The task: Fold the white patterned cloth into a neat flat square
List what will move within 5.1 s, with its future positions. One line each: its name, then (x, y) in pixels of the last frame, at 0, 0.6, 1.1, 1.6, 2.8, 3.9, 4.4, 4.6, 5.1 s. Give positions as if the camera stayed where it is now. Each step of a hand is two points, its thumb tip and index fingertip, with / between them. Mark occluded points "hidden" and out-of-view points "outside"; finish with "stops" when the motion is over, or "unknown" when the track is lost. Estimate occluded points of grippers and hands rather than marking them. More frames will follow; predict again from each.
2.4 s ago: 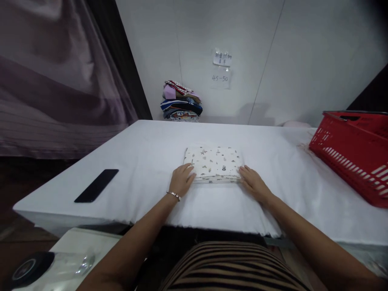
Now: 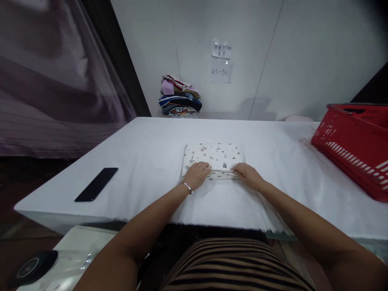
left hand: (206, 172)/(208, 173) (206, 175)/(207, 177) (209, 175)/(211, 173) (213, 183)/(216, 170) (201, 159)/(194, 152) (200, 158)/(194, 152) (188, 170)/(186, 166) (187, 167)/(182, 165) (189, 167)/(184, 172)
right hand: (235, 171)/(231, 172) (236, 176)/(230, 174) (238, 178)/(230, 173) (223, 176)/(221, 163) (222, 155)/(226, 148) (230, 169)/(227, 163) (248, 170)/(244, 164) (246, 166)/(243, 167) (239, 167)/(243, 172)

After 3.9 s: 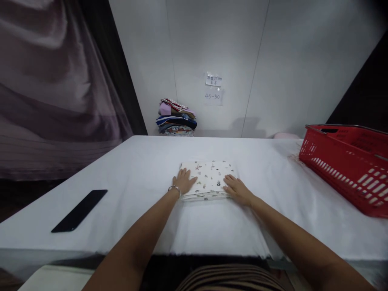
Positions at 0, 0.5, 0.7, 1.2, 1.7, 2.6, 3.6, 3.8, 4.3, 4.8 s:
left hand: (195, 177)/(190, 170) (183, 190)/(181, 185) (182, 187)/(177, 184) (184, 187)/(179, 192) (184, 187)/(178, 192) (183, 186)/(177, 187) stops
right hand: (225, 188)/(222, 182) (243, 188)/(239, 182) (241, 184)/(238, 186) (234, 186)/(239, 191) (234, 184)/(237, 185) (236, 185)/(242, 189) (237, 187)/(243, 189) stops

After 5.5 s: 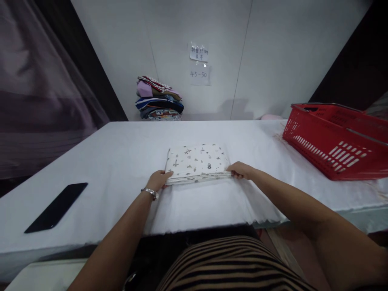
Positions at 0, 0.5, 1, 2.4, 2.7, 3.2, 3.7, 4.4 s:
left hand: (174, 173)/(170, 176) (175, 169)/(169, 164) (187, 173)/(181, 164) (187, 156)/(180, 150) (187, 154)/(180, 149) (185, 171)/(182, 163) (180, 186)/(187, 176) (176, 184)/(187, 174)
right hand: (226, 171)/(232, 173) (221, 165)/(221, 159) (210, 170)/(211, 161) (208, 156)/(211, 148) (208, 155)/(211, 148) (213, 169)/(214, 159) (226, 178)/(217, 172) (226, 177)/(216, 171)

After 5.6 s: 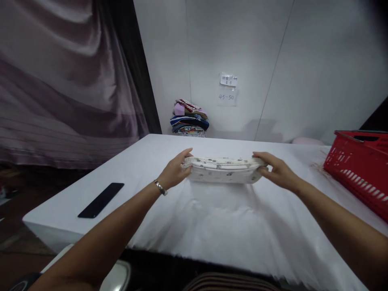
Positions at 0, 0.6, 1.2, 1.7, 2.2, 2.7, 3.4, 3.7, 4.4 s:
white patterned folded cloth: (223, 169) (232, 199) (231, 200) (230, 200) (228, 199) (227, 198) (228, 196) (231, 196) (232, 195)
left hand: (190, 167)/(193, 149) (201, 175)/(201, 171) (210, 174)/(210, 175) (209, 173)/(208, 175) (221, 180)/(220, 172) stops
right hand: (261, 169)/(252, 155) (244, 167)/(241, 162) (234, 170)/(232, 172) (232, 168)/(232, 170) (231, 167)/(230, 170) (224, 178)/(223, 169) (241, 176)/(241, 169) (259, 173)/(257, 174) (265, 189)/(262, 191)

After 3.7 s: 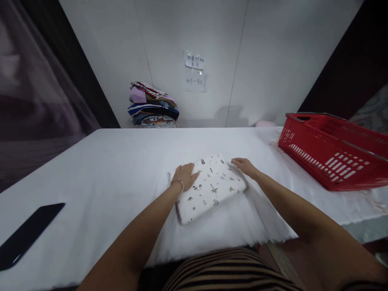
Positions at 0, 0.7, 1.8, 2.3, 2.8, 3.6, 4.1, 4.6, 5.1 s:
white patterned folded cloth: (209, 187) (209, 185) (207, 186) (206, 186) (208, 185) (209, 185) (209, 185) (210, 169) (201, 172)
left hand: (198, 173)/(194, 165) (197, 171)/(194, 163) (175, 210)/(188, 191) (192, 224)/(192, 199) (176, 214)/(185, 196) (174, 191)/(184, 182) (175, 192)/(184, 182) (171, 169)/(172, 166) (180, 173)/(177, 175)
right hand: (232, 159)/(230, 161) (238, 173)/(236, 175) (240, 183)/(231, 177) (241, 179)/(230, 173) (241, 188)/(235, 176) (240, 182)/(234, 165) (233, 174)/(226, 167) unknown

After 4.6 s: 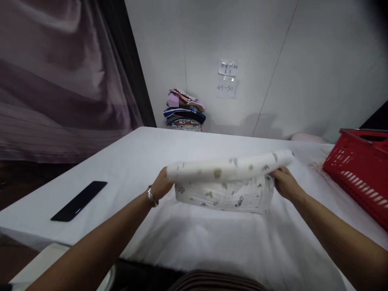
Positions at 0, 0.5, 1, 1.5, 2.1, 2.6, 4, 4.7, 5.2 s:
white patterned folded cloth: (226, 182) (218, 181) (217, 182) (216, 183) (216, 183) (217, 183) (218, 186) (216, 186) (215, 183)
left hand: (186, 174)/(189, 170) (196, 178)/(193, 178) (192, 185)/(186, 176) (198, 197)/(198, 193) (197, 199)/(198, 194) (195, 198)/(196, 193) (184, 198)/(184, 189) (180, 198)/(182, 191) (182, 195)/(184, 191)

